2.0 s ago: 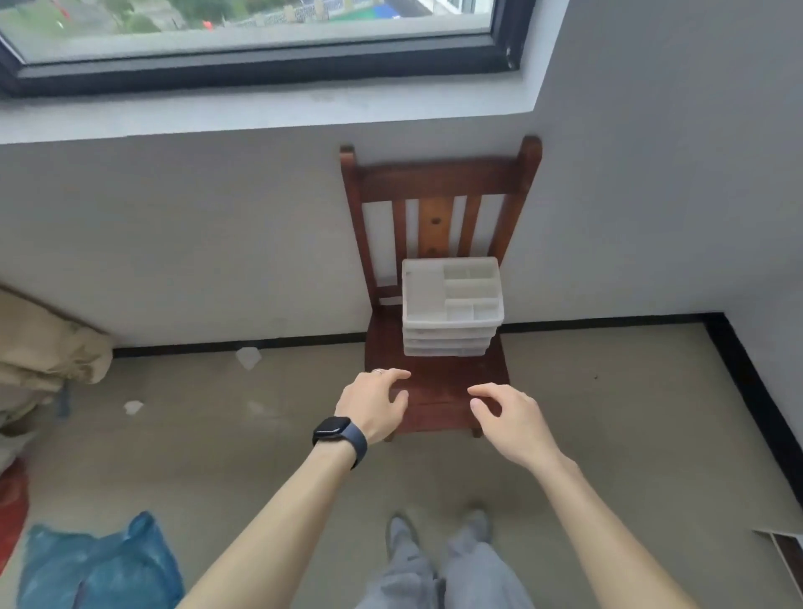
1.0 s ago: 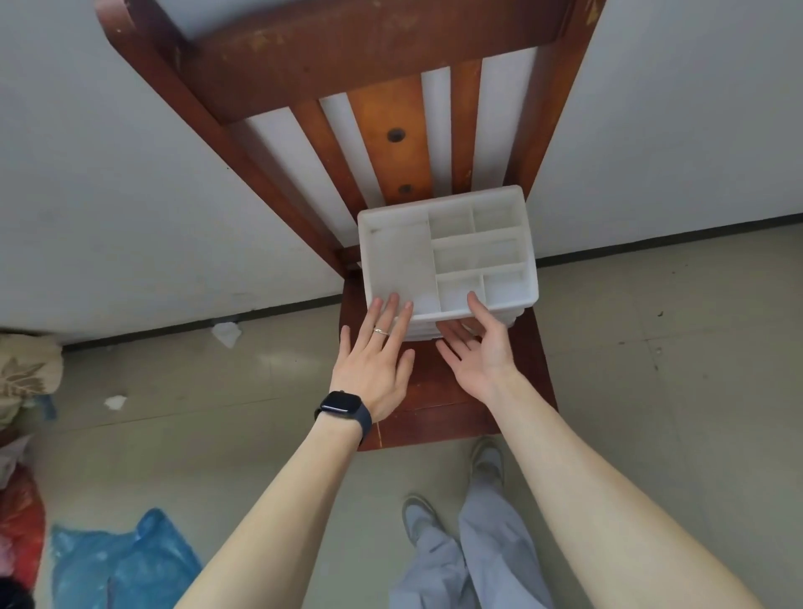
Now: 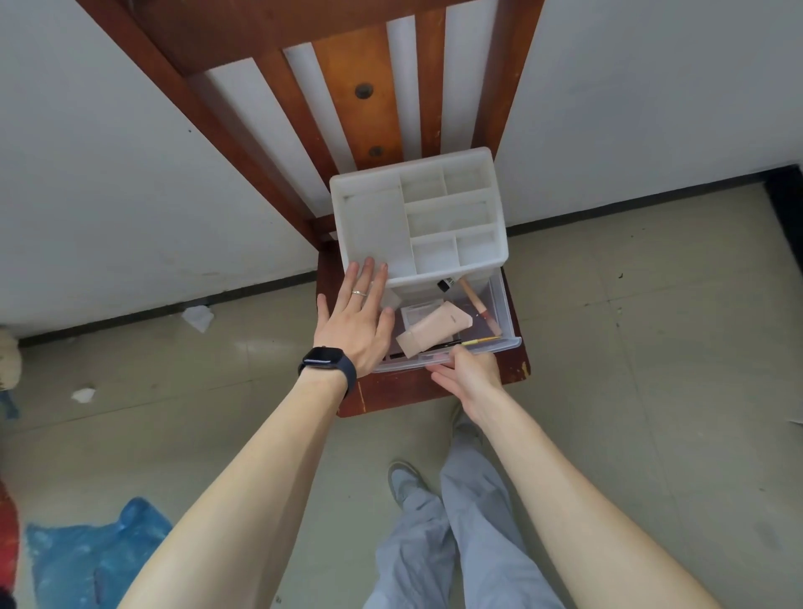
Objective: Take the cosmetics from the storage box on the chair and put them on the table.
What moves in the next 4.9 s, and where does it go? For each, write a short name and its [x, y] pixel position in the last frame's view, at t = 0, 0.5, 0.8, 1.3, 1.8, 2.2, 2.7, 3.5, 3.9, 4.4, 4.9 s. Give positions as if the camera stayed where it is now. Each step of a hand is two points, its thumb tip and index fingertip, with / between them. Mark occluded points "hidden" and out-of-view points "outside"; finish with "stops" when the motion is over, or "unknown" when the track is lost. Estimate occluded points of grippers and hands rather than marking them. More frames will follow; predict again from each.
peach cosmetic tube: [434, 329] [434, 329] [442, 319] [390, 319] [266, 376] [215, 399] hidden hidden hidden hidden hidden
clear square eyeshadow palette: [420, 314] [420, 314] [420, 314] [420, 314] [390, 333] [392, 346] hidden hidden hidden hidden hidden
left hand: [386, 303]/[379, 261] [391, 334]/[394, 301] [431, 330]/[418, 308] [401, 336]/[388, 334] [316, 375]/[305, 380] [288, 377]/[278, 384] [244, 395]/[226, 368] unknown
right hand: [451, 356]/[447, 353] [455, 355]/[456, 365] [483, 367]/[478, 346] [465, 349]/[459, 340] [425, 341]/[422, 304] [430, 334]/[427, 322] [490, 429]/[490, 397] unknown

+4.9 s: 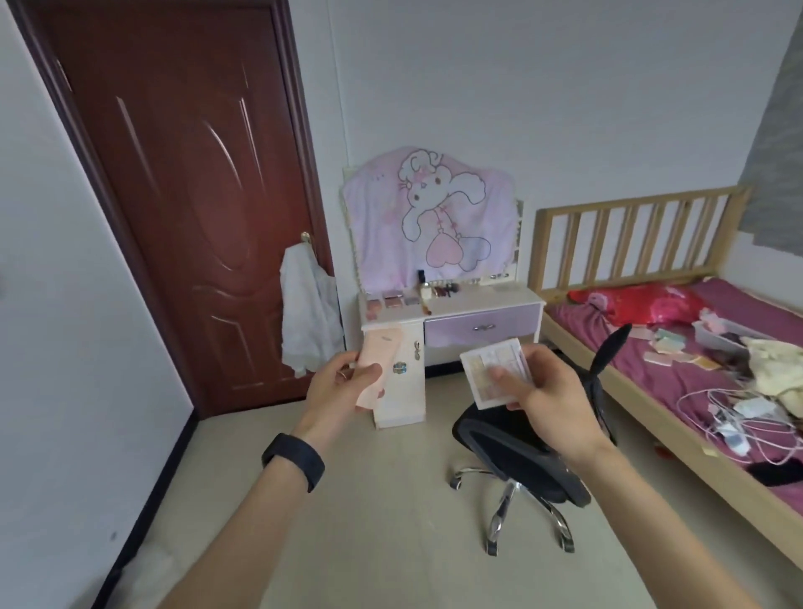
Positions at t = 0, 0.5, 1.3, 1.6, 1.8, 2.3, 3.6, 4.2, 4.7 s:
peach cosmetic tube: [376, 364] [355, 273] [356, 264] [354, 268] [354, 270] [354, 274] [425, 264] [427, 273] [426, 277]
clear square eyeshadow palette: [496, 373] [421, 282] [406, 281] [400, 289] [393, 296] [386, 306] stops
left hand: [378, 370]/[372, 357] [356, 281]/[350, 277] [356, 280]/[353, 280] [353, 286]/[349, 288] [353, 289]/[351, 292] [356, 293]/[354, 296] [421, 299]/[417, 298] [419, 310]/[416, 303] [419, 311]/[415, 304]
right hand: [494, 367]/[498, 359] [419, 281]/[423, 276] [410, 284]/[409, 279] [402, 291]/[404, 291] [391, 297]/[392, 296] [385, 307]/[388, 307] [432, 283]/[432, 281] [429, 292]/[427, 291] [428, 296]/[426, 295]

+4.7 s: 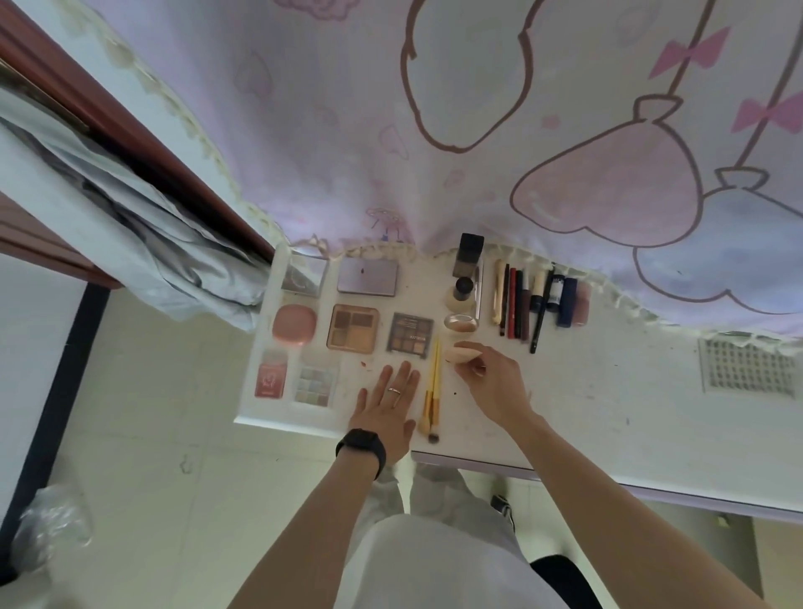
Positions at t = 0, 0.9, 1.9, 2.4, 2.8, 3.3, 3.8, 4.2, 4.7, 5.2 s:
left hand: [410, 417]/[413, 369] [150, 459]/[154, 417] unknown
right hand: [458, 366]/[455, 348] [214, 445]/[210, 436] unknown

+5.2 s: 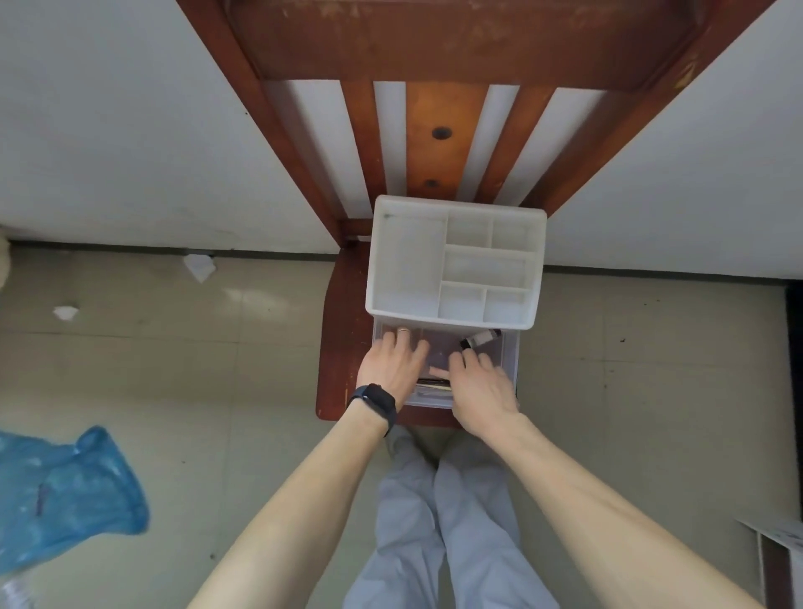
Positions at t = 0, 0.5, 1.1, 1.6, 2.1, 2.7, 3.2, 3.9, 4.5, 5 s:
small clear compact case: [392, 357] [386, 375] [308, 541] outside hidden hidden hidden hidden hidden hidden
pink lip gloss stick: [440, 373] [474, 380] [407, 477] outside hidden hidden hidden hidden hidden hidden
left hand: [395, 384]/[406, 365] [398, 380]/[398, 356] [283, 575]/[278, 502] outside unknown
right hand: [468, 390]/[457, 362] [488, 392]/[474, 400] [389, 559]/[379, 517] outside unknown

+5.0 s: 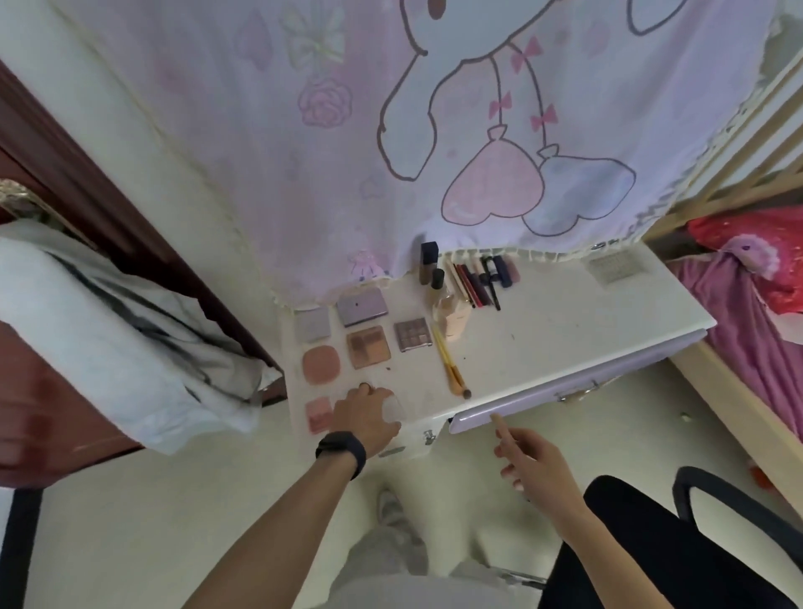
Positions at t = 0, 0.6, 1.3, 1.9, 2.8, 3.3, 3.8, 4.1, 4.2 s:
small clear compact case: [390, 409] [405, 381] hidden hidden hidden hidden hidden hidden hidden
pink lip gloss stick: [503, 432] [491, 348] [534, 266] [525, 261] [516, 262] hidden hidden hidden hidden
left hand: [401, 419]/[391, 390] [407, 384]/[399, 367] [432, 340]/[416, 311] [437, 351]/[418, 320] [342, 383]/[320, 360] outside unknown
right hand: [502, 435]/[495, 440] [489, 362]/[488, 380] [540, 284]/[534, 283] [524, 289]/[524, 278] [390, 346]/[376, 341] outside unknown

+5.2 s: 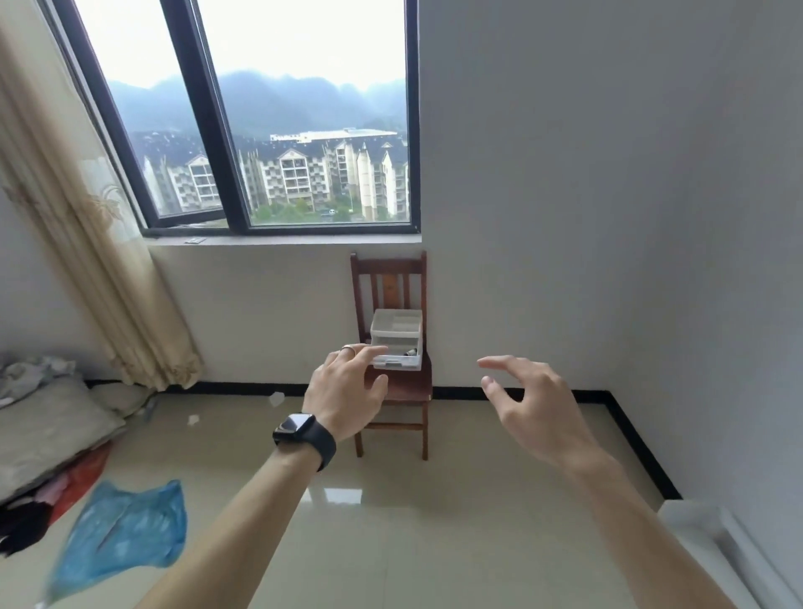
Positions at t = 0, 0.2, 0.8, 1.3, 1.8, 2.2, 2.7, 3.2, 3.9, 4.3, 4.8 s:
small bottle with black cap: [410, 353] [410, 353] [410, 353] [410, 353] [410, 353] [408, 354] [405, 356] [402, 358] [412, 342] [426, 383] [425, 395]
black makeup pencil: hidden hidden hidden hidden [388, 341] [388, 341] [388, 341] [385, 343] [361, 326] [358, 364] [364, 376]
thin yellow makeup brush: hidden hidden hidden hidden [400, 374] [400, 374] [400, 374] [397, 372] [409, 351] [423, 394] [423, 400]
left hand: [383, 373]/[385, 343] [377, 311]/[377, 290] [362, 297]/[363, 288] [377, 323]/[379, 322] [378, 345]/[381, 341] [378, 357]/[384, 353] [381, 355]/[382, 355] [382, 352]/[381, 354] [364, 339]/[364, 340] [359, 376]/[356, 377] [366, 389]/[360, 387]
right hand: [486, 379]/[475, 360] [460, 314]/[451, 302] [412, 295]/[407, 290] [412, 329]/[409, 328] [412, 340]/[404, 338] [410, 350]/[410, 352] [402, 352]/[401, 355] [401, 353]/[399, 356] [404, 336]/[401, 335] [417, 378]/[416, 377] [416, 389]/[421, 389]

